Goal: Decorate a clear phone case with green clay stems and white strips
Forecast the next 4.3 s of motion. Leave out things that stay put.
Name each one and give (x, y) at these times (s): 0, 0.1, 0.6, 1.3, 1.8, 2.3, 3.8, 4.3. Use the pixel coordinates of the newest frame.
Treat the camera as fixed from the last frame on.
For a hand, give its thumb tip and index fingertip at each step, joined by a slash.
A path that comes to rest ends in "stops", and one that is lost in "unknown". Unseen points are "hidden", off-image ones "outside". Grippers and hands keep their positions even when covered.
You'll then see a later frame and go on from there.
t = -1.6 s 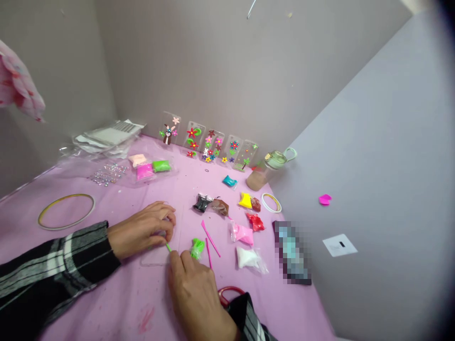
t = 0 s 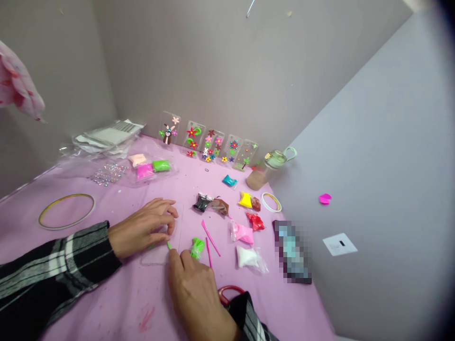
left hand: (168, 233)/(168, 238) (169, 237)/(168, 241) (168, 241)/(168, 247) (167, 239)/(169, 246) (167, 236)/(168, 243) (167, 237)/(167, 243) (170, 236)/(169, 239) (171, 230)/(173, 235)
right hand: (183, 272)/(171, 261) (182, 271)/(171, 260) (182, 270)/(170, 256) (181, 270)/(171, 253) (179, 270)/(170, 260) (178, 271)/(170, 254) (186, 268)/(176, 274) (185, 267)/(176, 274)

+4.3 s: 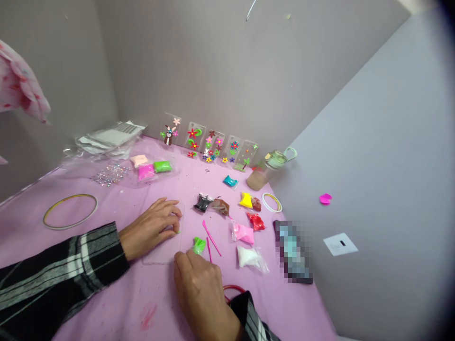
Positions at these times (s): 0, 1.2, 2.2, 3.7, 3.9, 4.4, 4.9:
left hand: (173, 230)/(175, 235) (174, 236)/(173, 244) (170, 239)/(172, 247) (169, 239)/(169, 241) (167, 235)/(168, 241) stops
right hand: (187, 266)/(178, 274) (192, 261)/(183, 269) (185, 271)/(173, 255) (183, 269)/(173, 253) (182, 269)/(173, 251) (176, 269)/(172, 255) (169, 271)/(171, 248)

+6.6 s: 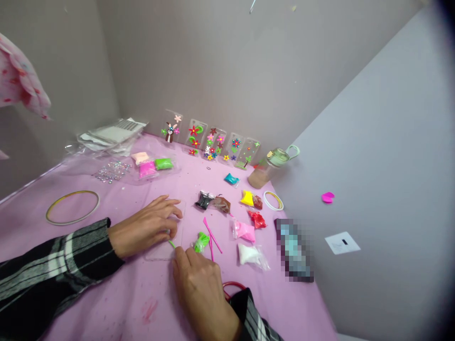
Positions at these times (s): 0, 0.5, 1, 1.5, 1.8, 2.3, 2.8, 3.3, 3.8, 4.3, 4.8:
right hand: (183, 262)/(177, 265) (182, 263)/(176, 265) (179, 263)/(176, 265) (180, 262)/(177, 264) (181, 261)/(177, 262) (183, 259)/(177, 254) stops

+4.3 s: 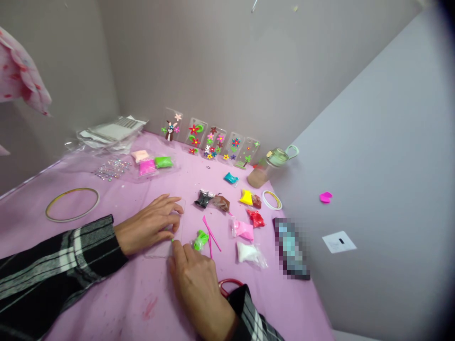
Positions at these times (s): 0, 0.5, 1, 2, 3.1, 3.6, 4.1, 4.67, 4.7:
small green clay piece: hidden hidden hidden hidden (159, 276) (161, 293) (164, 312) (163, 307) (163, 307)
left hand: (170, 231)/(172, 234) (170, 231)/(170, 234) (172, 228)/(172, 233) (171, 205)/(176, 208) (162, 277)/(159, 283) unknown
right hand: (178, 260)/(173, 250) (179, 260)/(175, 250) (179, 260)/(175, 254) (190, 251)/(178, 238) (156, 278)/(165, 274) (222, 238)/(217, 243) (225, 240)/(217, 243) (224, 238)/(218, 239) (222, 237)/(216, 237)

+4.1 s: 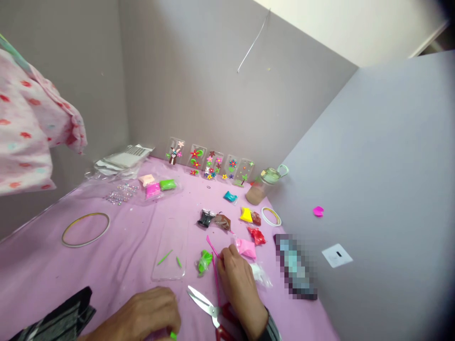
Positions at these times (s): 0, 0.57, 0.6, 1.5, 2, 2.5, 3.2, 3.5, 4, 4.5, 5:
small green clay piece: (173, 335) (171, 332) (171, 333) (171, 333) (171, 333) (170, 306) (194, 277) (204, 265) (201, 269) (189, 267) (178, 265)
pink plastic sculpting tool: (216, 254) (220, 249) (220, 247) (195, 269) (198, 266) (211, 252) (222, 246) stops
left hand: outside (166, 331)/outside (166, 331)/outside (168, 329)/outside (168, 331)/outside (168, 308)/(169, 313) (179, 296)/(181, 291) (176, 256)/(184, 261) (179, 255)/(183, 262) (177, 257)/(177, 265) (178, 258)/(177, 267)
right hand: (228, 259)/(221, 263) (227, 257)/(221, 258) (225, 256)/(220, 256) (204, 275)/(205, 277) (208, 271)/(207, 273) (214, 256)/(211, 260) (177, 294)/(179, 284) (202, 256)/(197, 264) (189, 265)/(190, 278) (185, 273)/(181, 266) (180, 273)/(179, 266)

